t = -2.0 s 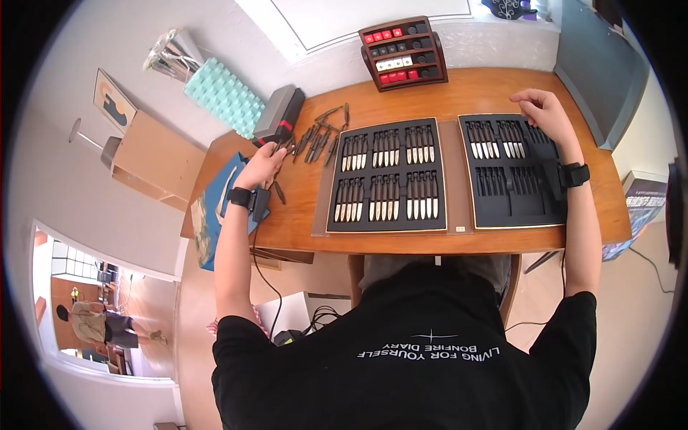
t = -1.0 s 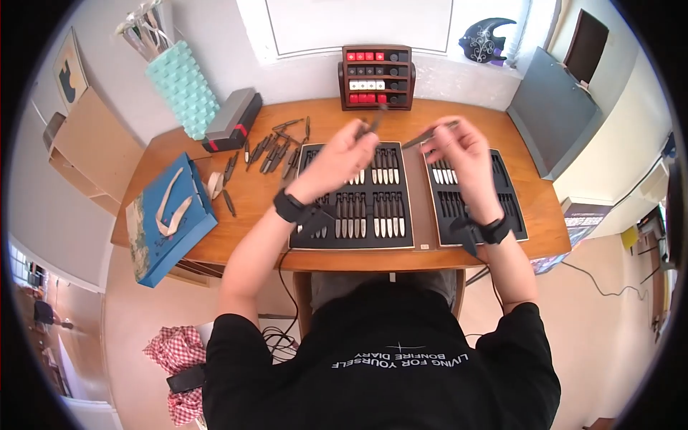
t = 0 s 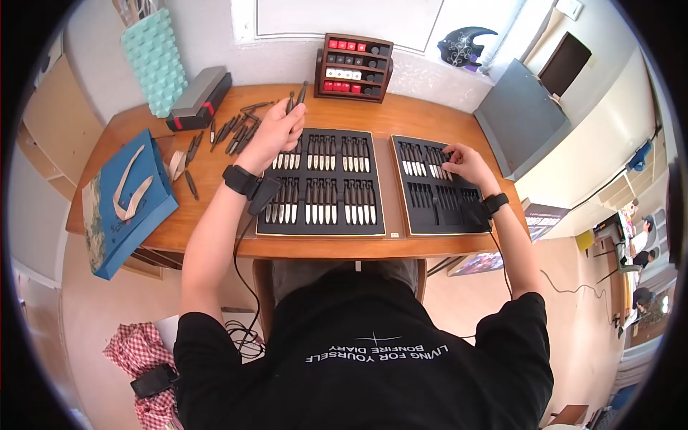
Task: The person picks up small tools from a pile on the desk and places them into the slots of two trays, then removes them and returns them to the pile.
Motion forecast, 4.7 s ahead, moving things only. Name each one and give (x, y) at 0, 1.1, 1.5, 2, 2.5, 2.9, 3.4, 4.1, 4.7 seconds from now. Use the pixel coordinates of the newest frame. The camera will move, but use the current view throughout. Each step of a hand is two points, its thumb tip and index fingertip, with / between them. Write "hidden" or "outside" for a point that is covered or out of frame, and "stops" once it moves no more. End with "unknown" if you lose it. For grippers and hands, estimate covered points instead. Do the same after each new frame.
dark-handled metal tool: (301, 96) (324, 108) (365, 108) (459, 163) (453, 166) stops
dark-handled metal tool: (289, 105) (301, 119) (305, 129) (305, 120) (296, 110) hidden hidden hidden hidden
left hand: (303, 106)/(303, 114) (316, 120)/(323, 132) (328, 130)/(321, 153) (317, 119)/(313, 138) (306, 110)/(307, 124) (230, 123)/(212, 123) (232, 134)/(209, 129) (228, 140)/(215, 137) (264, 113)/(272, 120)
right hand: (446, 167)/(446, 153) (395, 133)/(388, 127) (371, 99)/(363, 102) (456, 155)/(457, 156) (457, 164)/(454, 161) (460, 150)/(457, 148) (465, 132)/(457, 132) (464, 136)/(456, 135) (460, 128)/(452, 127)

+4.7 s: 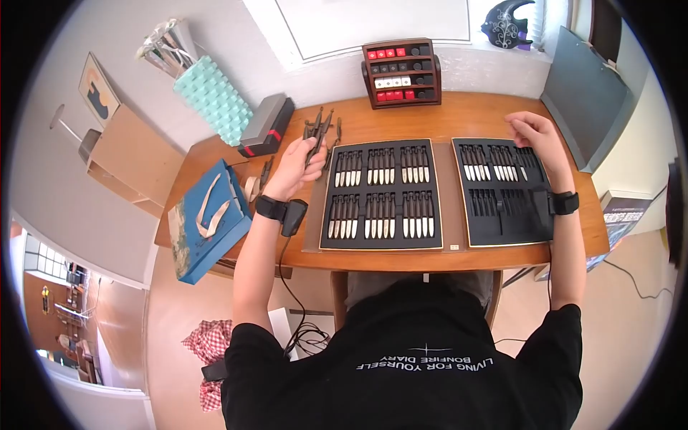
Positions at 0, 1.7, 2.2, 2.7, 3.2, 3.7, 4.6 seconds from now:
dark-handled metal tool: hidden hidden (376, 151) (394, 153) (526, 136) (530, 164) (529, 166)
dark-handled metal tool: hidden (373, 127) (380, 127) (386, 130) (385, 130) (386, 130) (389, 134)
left hand: (313, 140)/(322, 144) (372, 149)/(377, 160) (371, 152)/(378, 174) (372, 150)/(378, 174) (373, 150)/(379, 173) (375, 151)/(379, 174) (376, 155)/(382, 178)
right hand: (516, 121)/(507, 121) (527, 163)/(526, 163) (473, 156)/(468, 153) (414, 140)/(404, 138) (528, 124)/(525, 124) (527, 151)/(527, 151) (531, 164)/(527, 160)

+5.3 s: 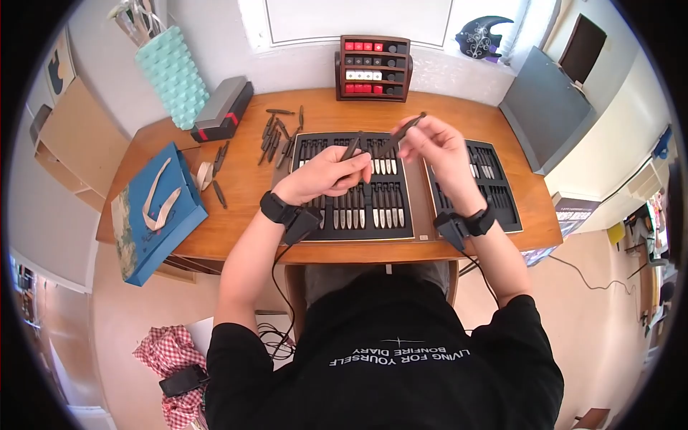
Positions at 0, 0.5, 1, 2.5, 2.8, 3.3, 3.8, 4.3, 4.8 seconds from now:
dark-handled metal tool: (402, 131) (495, 160) (493, 164) hidden (493, 164) stops
dark-handled metal tool: (350, 149) (352, 147) (351, 147) (465, 138) (500, 158) (498, 165) stops
dark-handled metal tool: hidden hidden hidden (354, 148) (350, 153) (351, 154) (353, 145) (356, 152) (452, 161)
left hand: (367, 157)/(363, 181) (367, 154)/(364, 179) (367, 156)/(364, 179) (361, 150)/(364, 170) (352, 141)/(358, 162) (353, 138)/(362, 156) (352, 133)/(367, 146) (356, 136)/(365, 152) (363, 151)/(366, 160)
right hand: (413, 132)/(404, 130) (493, 152)/(496, 153) (494, 158)/(493, 157) (466, 126)/(465, 127) (497, 143)/(499, 146) (499, 161)/(495, 156) (486, 154)/(483, 147) (368, 143)/(364, 146) (455, 146)/(450, 150)

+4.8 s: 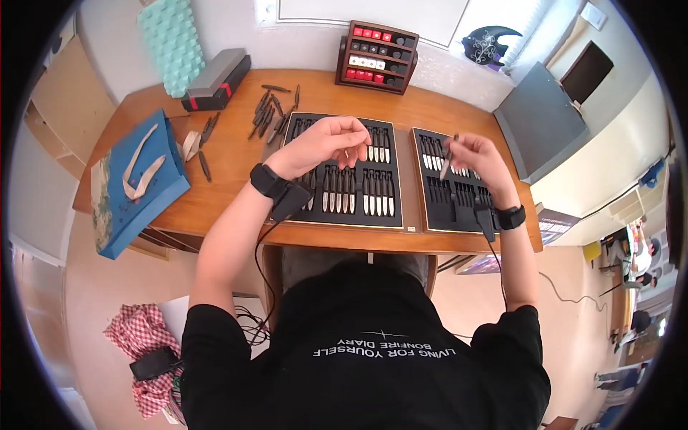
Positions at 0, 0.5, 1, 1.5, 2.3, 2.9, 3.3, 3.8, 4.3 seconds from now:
dark-handled metal tool: (448, 157) (433, 201) stops
dark-handled metal tool: hidden hidden hidden hidden hidden (423, 131) (456, 186) (436, 198) (436, 204)
dark-handled metal tool: hidden hidden hidden hidden hidden (396, 123) (376, 112) (376, 116) (382, 121)
left hand: (364, 134)/(365, 144) (365, 140)/(367, 149) (353, 124)/(357, 133) (275, 119)/(249, 112) (272, 105)/(268, 113) (386, 143)/(385, 152) (370, 131)/(366, 143) (370, 134)/(368, 145) (372, 138)/(372, 150)
right hand: (453, 142)/(447, 146) (434, 193)/(438, 184) (446, 197)/(434, 191) (441, 195)/(441, 196) (452, 180)/(443, 170) (438, 127)/(427, 130) (461, 167)/(457, 173) (441, 194)/(444, 183) (441, 197)/(441, 197)

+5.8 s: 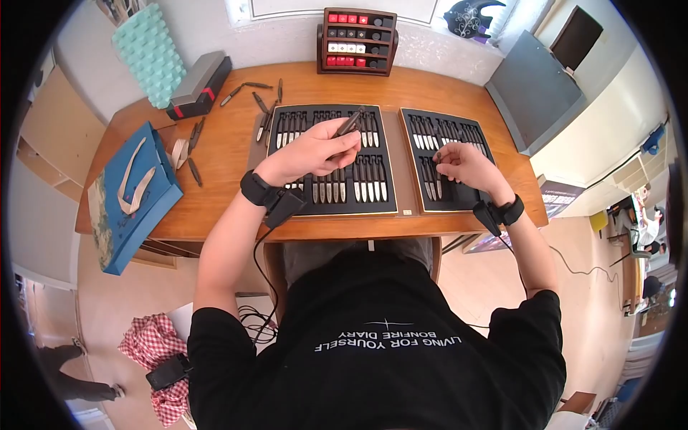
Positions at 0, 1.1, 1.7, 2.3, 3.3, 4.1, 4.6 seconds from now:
dark-handled metal tool: hidden (349, 150) (436, 165) (442, 182) stops
dark-handled metal tool: (348, 125) (350, 126) (344, 117) (346, 119) (347, 124) (418, 115) (447, 182)
left hand: (358, 136)/(351, 148) (357, 137)/(366, 152) (352, 125)/(345, 153) (354, 130)/(348, 157) (354, 134)/(338, 155) (358, 145)/(340, 179) (359, 148)/(344, 177)
right hand: (439, 170)/(438, 167) (393, 135)/(390, 135) (435, 139)/(439, 146) (441, 173)/(444, 166) (441, 185)/(436, 186) (424, 107)/(416, 115) (440, 166)/(448, 164)

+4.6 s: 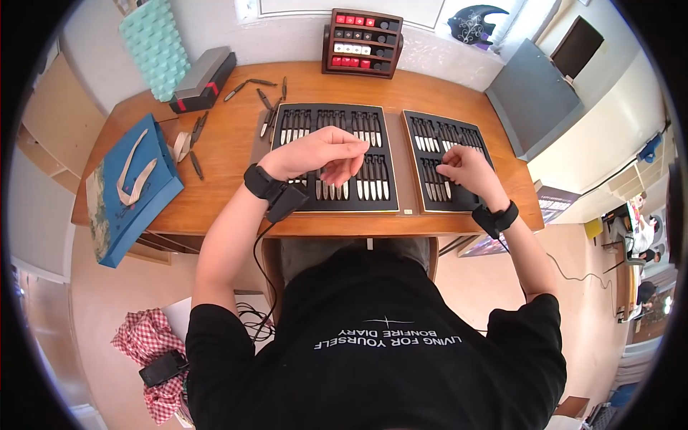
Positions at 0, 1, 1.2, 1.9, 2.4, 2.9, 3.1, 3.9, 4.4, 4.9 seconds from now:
dark-handled metal tool: hidden hidden hidden hidden (270, 96) (403, 120) (441, 144) (457, 180) stops
pair of dark-handled metal tools: (198, 129) (198, 129) (198, 129) (236, 103) (272, 83) (390, 100) (363, 87) (357, 89) (358, 91) (367, 109)
left hand: (365, 146)/(349, 173) (269, 90)/(264, 99) (212, 132)/(196, 134) (205, 130)/(198, 133) (263, 104)/(254, 123) (379, 118)/(371, 137) (361, 104)/(348, 128) (356, 105)/(341, 129) (359, 113)/(352, 134) (367, 125)/(353, 151)
right hand: (441, 168)/(448, 166) (456, 173)/(453, 169) (463, 175)/(458, 170) (459, 189)/(452, 185) (439, 168)/(431, 162) (408, 115)/(401, 113) (445, 130)/(440, 116) (455, 177)/(457, 166) (457, 177)/(461, 183) (458, 177)/(461, 183)

